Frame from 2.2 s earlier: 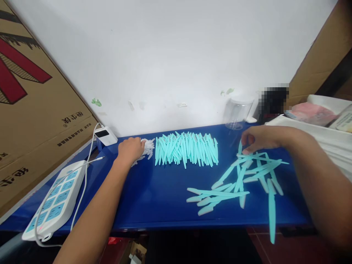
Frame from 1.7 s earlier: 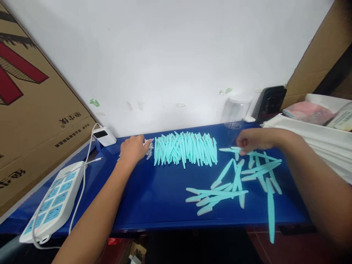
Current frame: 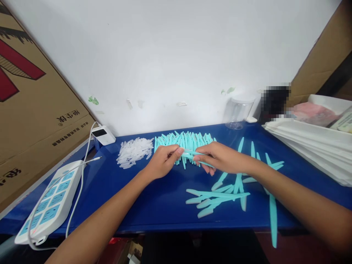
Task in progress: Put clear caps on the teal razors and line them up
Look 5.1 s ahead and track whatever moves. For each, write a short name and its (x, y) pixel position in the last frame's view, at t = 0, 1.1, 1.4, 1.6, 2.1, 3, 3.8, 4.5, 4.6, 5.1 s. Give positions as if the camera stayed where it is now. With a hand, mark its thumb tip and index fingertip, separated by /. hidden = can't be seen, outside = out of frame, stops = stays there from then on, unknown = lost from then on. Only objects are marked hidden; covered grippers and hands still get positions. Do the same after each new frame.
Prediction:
bunch of teal razors: (206, 195) (203, 193) (200, 192) (200, 190) (190, 161) (219, 135) hidden hidden hidden hidden
teal razor: (221, 180) (221, 180) (221, 180) (221, 180) (221, 180) (221, 180) (218, 175) (205, 140) (206, 140) (200, 151)
teal razor: (223, 199) (223, 199) (223, 199) (223, 199) (223, 199) (223, 199) (223, 199) (207, 181) (205, 178) (204, 178)
teal razor: (215, 206) (215, 206) (215, 206) (215, 206) (215, 206) (215, 206) (215, 206) (205, 183) (205, 183) (206, 186)
left hand: (181, 147)/(173, 160) (159, 138)/(156, 138) (167, 142)/(165, 143) (168, 143)/(166, 144) (184, 154)/(174, 162) (149, 133)/(145, 142) (191, 171)/(177, 167) (200, 186)/(190, 181) (199, 183)/(189, 180) (196, 185)/(185, 178)
right hand: (194, 160)/(204, 167) (222, 198)/(212, 184) (211, 199)/(209, 188) (205, 195)/(211, 189) (194, 167)/(200, 167) (212, 138)/(219, 140) (215, 179)/(219, 175) (202, 145)/(208, 146) (202, 145)/(207, 146) (199, 151)/(203, 153)

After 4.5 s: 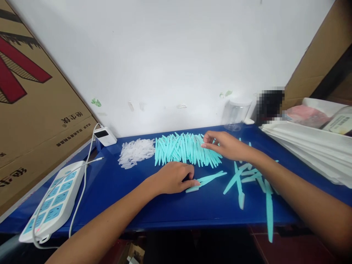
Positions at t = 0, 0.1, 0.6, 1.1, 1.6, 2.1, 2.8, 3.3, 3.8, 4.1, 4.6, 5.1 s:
teal razor: (205, 140) (205, 141) (199, 150) (198, 153) (194, 156) (195, 150) (197, 152) (194, 153) (216, 136) (224, 145) hidden hidden
teal razor: (206, 178) (205, 176) (205, 176) (205, 175) (202, 171) (199, 162) (197, 158) (193, 159) (218, 145) (219, 147) hidden hidden
left hand: (200, 185)/(191, 180) (199, 182)/(189, 179) (196, 184)/(185, 178) (192, 176)/(189, 172) (188, 166)/(185, 168) (185, 150)/(182, 155) (188, 151)/(182, 166) (188, 151)/(181, 165) (152, 130)/(149, 142) (149, 139)/(142, 145) (188, 159)/(180, 161) (187, 158)/(178, 165)
right hand: (202, 146)/(207, 146) (201, 146)/(206, 146) (199, 151)/(203, 153) (198, 155)/(202, 157) (198, 158)/(201, 159) (195, 152)/(202, 162) (194, 152)/(208, 165) (194, 161)/(203, 169) (209, 137)/(215, 145) (213, 136)/(219, 140) (205, 188)/(209, 183) unknown

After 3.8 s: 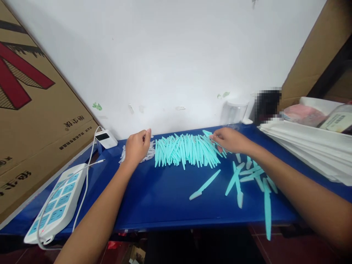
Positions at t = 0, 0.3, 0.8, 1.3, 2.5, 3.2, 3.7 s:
teal razor: (212, 137) (220, 144) hidden hidden hidden hidden hidden
teal razor: (205, 185) (205, 185) (203, 185) hidden (196, 142) (196, 149) (191, 155)
teal razor: (233, 180) (233, 180) (233, 180) hidden (203, 125) (204, 149) (193, 158)
left hand: (152, 132)/(149, 144) (149, 140)/(142, 147) (187, 159)/(179, 162) (186, 159)/(177, 166) (189, 156)/(188, 163) (188, 155)/(187, 163) (188, 155)/(183, 163)
right hand: (207, 138)/(214, 146) (212, 137)/(217, 141) (204, 188)/(208, 183) unknown

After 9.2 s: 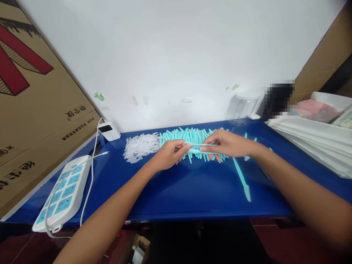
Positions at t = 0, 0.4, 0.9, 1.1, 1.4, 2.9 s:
left hand: (192, 147)/(184, 155) (192, 146)/(183, 158) (187, 141)/(175, 154) (193, 148)/(181, 159) (193, 148)/(178, 158) (191, 145)/(185, 154)
right hand: (201, 154)/(210, 159) (201, 158)/(210, 163) (210, 154)/(219, 159) (209, 157)/(218, 162) (210, 159)/(222, 163) (198, 149)/(202, 157)

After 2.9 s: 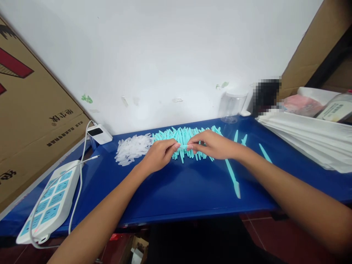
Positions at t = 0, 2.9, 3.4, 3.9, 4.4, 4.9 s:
bunch of teal razors: (240, 139) (232, 139) (203, 133) (191, 139) (184, 147) (217, 125)
right hand: (187, 150)/(192, 157) (236, 143)/(245, 143) (210, 138)/(221, 141) (199, 142)/(208, 148) (191, 152)/(200, 160) (219, 128)/(225, 136)

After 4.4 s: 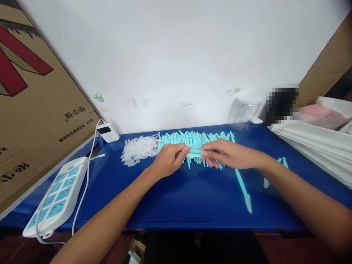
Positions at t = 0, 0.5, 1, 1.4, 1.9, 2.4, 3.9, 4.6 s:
bunch of teal razors: (196, 153) (228, 132) hidden hidden hidden hidden hidden hidden
teal razor: (243, 189) (243, 189) (243, 189) (248, 189) (255, 174) (263, 159) (201, 150) (215, 133)
pair of teal razors: (277, 170) (277, 170) (277, 170) (277, 170) (277, 170) (256, 171) (188, 154) (212, 140)
left hand: (191, 148)/(180, 159) (153, 132)/(148, 139) (145, 136)/(140, 140) (149, 132)/(146, 134) (150, 129)/(149, 132) (160, 133)/(160, 138) (186, 145)/(179, 163) (150, 125)/(146, 140)
right hand: (201, 158)/(210, 167) (229, 135)/(235, 143) (234, 147)/(231, 148) (248, 196)/(246, 193) unknown

